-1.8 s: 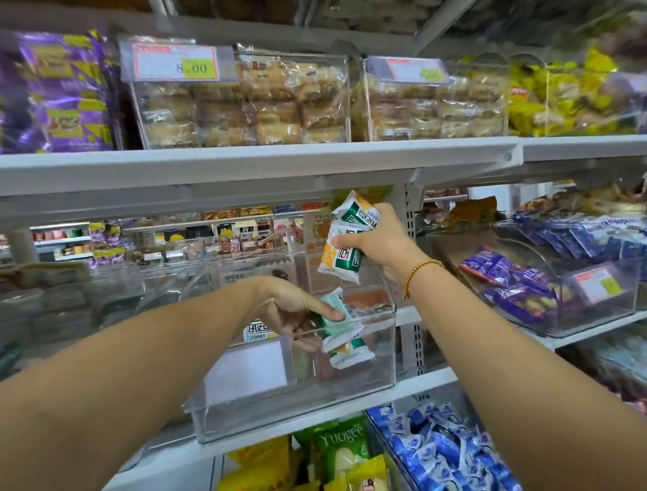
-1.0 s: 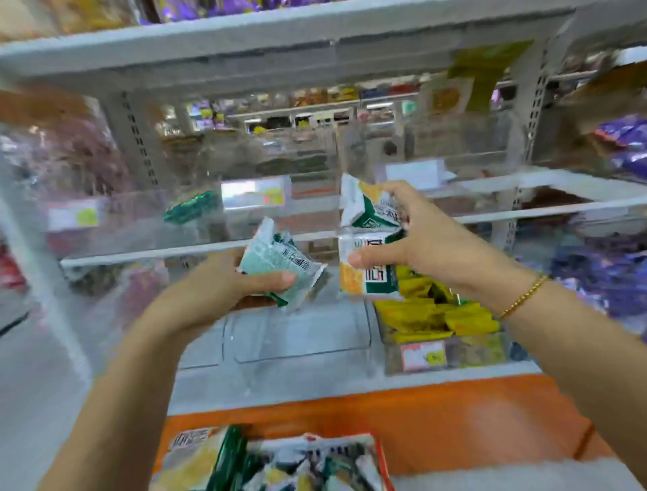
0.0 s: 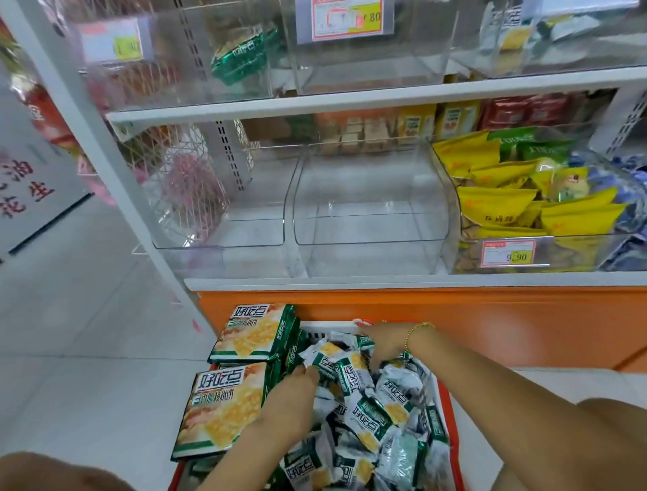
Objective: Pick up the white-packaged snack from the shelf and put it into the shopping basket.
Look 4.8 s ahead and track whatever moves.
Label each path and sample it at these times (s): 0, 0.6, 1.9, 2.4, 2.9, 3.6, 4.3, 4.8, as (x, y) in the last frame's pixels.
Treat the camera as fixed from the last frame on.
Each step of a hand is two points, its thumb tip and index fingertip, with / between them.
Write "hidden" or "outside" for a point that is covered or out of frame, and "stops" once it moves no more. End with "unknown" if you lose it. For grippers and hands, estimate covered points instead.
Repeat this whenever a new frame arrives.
bunch of white-green snack packets: (514, 28) hidden hidden hidden (557, 10) outside outside outside
large green cracker pack: (245, 54) (245, 54) (245, 54) (245, 54) (245, 54) (245, 54) (245, 54) (240, 42)
left hand: (301, 407)/(313, 375) (382, 129)/(358, 164) (403, 19)/(412, 14) (404, 5)/(412, 3) (400, 14)/(404, 10) outside outside unknown
right hand: (369, 367)/(354, 323) (431, 197)/(464, 178) unknown

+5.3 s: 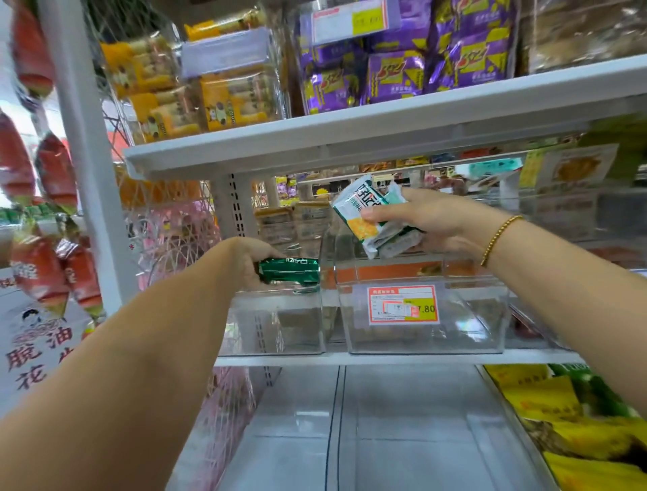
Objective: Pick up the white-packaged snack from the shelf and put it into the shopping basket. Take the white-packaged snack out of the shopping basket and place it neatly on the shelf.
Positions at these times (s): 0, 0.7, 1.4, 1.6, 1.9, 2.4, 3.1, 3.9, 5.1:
bunch of white-green snack packets: (375, 218) outside outside outside outside hidden hidden hidden hidden
large green cracker pack: (288, 270) outside outside outside outside outside outside stops
left hand: (288, 264)/(289, 272) outside/(238, 457) outside outside outside outside outside outside outside
right hand: (357, 216)/(360, 218) outside/(421, 462) outside outside outside outside outside outside outside

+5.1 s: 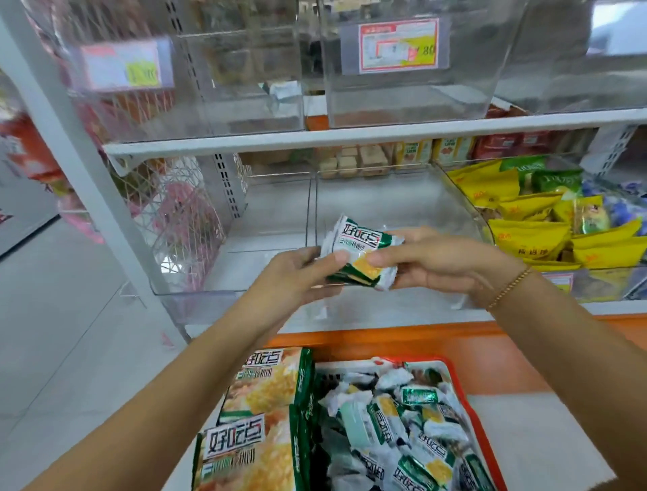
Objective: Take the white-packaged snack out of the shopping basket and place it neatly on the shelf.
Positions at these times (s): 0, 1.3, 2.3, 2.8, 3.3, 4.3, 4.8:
white-green snack packet: (361, 250) (338, 224) stops
white-green snack packet: (352, 271) (338, 214) stops
white-green snack packet: hidden hidden (377, 416) (365, 417) (338, 403) (352, 339) (368, 230)
left hand: (349, 256)/(344, 257) (319, 266)/(310, 260) (395, 439)/(348, 415) (388, 426)/(351, 410) (343, 403)/(353, 386) (368, 371)/(357, 343) (317, 271)/(300, 243)
right hand: (370, 265)/(350, 255) (339, 233)/(346, 205) (395, 412)/(399, 387) (393, 417)/(389, 391) (368, 444)/(372, 418) (362, 362)/(362, 302) (366, 241)/(358, 230)

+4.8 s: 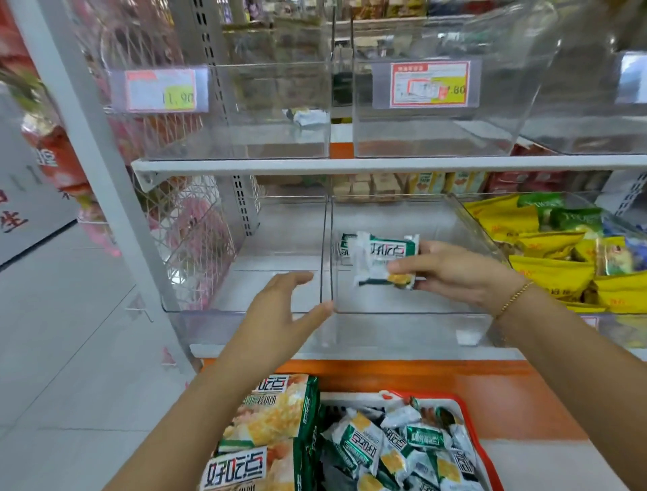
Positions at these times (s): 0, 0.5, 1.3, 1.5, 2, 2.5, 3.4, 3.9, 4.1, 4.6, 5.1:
white-green snack packet: (386, 260) (369, 257) (354, 263) stops
white-green snack packet: hidden hidden hidden hidden hidden outside (471, 436) (477, 430) (478, 428) (472, 462) (462, 435)
white-green snack packet: hidden hidden hidden hidden hidden hidden (367, 425) (373, 415) (375, 414) (431, 426) (420, 428)
left hand: (335, 301)/(317, 270) (307, 315)/(307, 290) (306, 316)/(308, 289) (303, 313)/(305, 299) (367, 409)/(347, 419) (350, 457)/(337, 465) (382, 427)/(371, 453) (397, 424)/(358, 432) (398, 425)/(369, 431) (436, 449)/(446, 432) outside/(447, 418)
right hand: (386, 273)/(376, 260) (362, 267)/(367, 259) (347, 277)/(355, 266) (354, 270)/(361, 267) (388, 433)/(401, 424) outside (481, 453)/(476, 427) (485, 445)/(482, 420) (489, 441)/(485, 416) (485, 469)/(483, 439) (482, 457)/(478, 408)

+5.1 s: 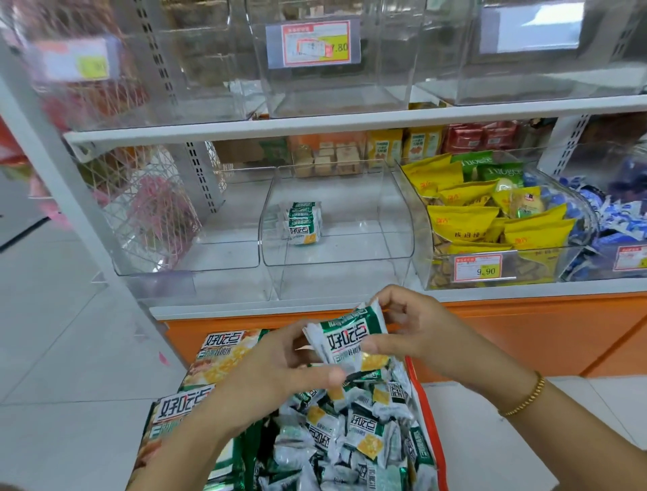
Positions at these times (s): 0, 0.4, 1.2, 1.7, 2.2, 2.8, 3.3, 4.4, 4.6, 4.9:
white-green snack packet: (349, 341) (315, 287) (306, 243) (300, 244) stops
white-green snack packet: (315, 339) (310, 283) (304, 231) stops
white-green snack packet: hidden hidden hidden hidden (365, 374) (365, 374) (364, 374) (356, 338) (367, 331) (368, 340)
white-green snack packet: hidden hidden hidden hidden (359, 356) (359, 356) (344, 332) (318, 381) (327, 385) (326, 365)
left hand: (353, 375)/(344, 333) (293, 279)/(292, 261) (229, 273)/(227, 255) (236, 274)/(234, 249) (297, 328)/(282, 335) (335, 371)/(348, 344) (344, 337)/(338, 333) (296, 361)/(324, 367) (325, 380)/(325, 359) (333, 364)/(321, 359)
right hand: (358, 353)/(368, 322) (313, 298)/(310, 287) (307, 255)/(316, 231) (298, 245)/(317, 217) (347, 328)/(353, 320) (375, 383)/(375, 364) (377, 370)/(371, 363) (364, 336)/(365, 329) (372, 309)/(373, 325) (366, 312)/(366, 328)

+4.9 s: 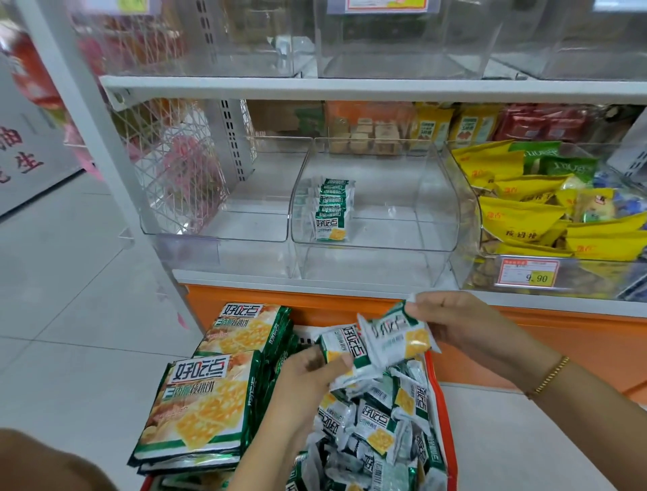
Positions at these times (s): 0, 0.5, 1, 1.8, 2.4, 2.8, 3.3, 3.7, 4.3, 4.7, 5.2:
white-green snack packet: (397, 336) (364, 342) (350, 274) (323, 237) (326, 240) (326, 240) (326, 240) (326, 240) (326, 240) (326, 240) hidden
white-green snack packet: (347, 354) (354, 370) (330, 272) (322, 222) (327, 223) (327, 223) (327, 223) (327, 223) (327, 223) (327, 223) hidden
white-green snack packet: hidden hidden hidden hidden (410, 397) (410, 397) (409, 406) (404, 394) (386, 356) (374, 301) (341, 200)
white-green snack packet: hidden hidden hidden hidden hidden hidden hidden (357, 373) (354, 361) (351, 306) (317, 204)
left hand: (355, 354)/(341, 347) (368, 371)/(369, 354) (362, 258)/(341, 255) (299, 240)/(293, 214) (293, 246)/(295, 251) (355, 361)/(344, 373) (367, 366)/(354, 375) (368, 368)/(351, 372) (363, 361)/(357, 356) (379, 308)/(364, 311) (338, 210)/(342, 206)
right hand: (399, 306)/(396, 323) (384, 340)/(383, 340) (355, 273)/(348, 259) (320, 241)/(322, 214) (352, 208)/(353, 217) (406, 358)/(435, 358) (404, 398)/(425, 404) (399, 401)/(410, 404) (391, 364)/(396, 354) (381, 303)/(380, 290) (350, 214)/(345, 220)

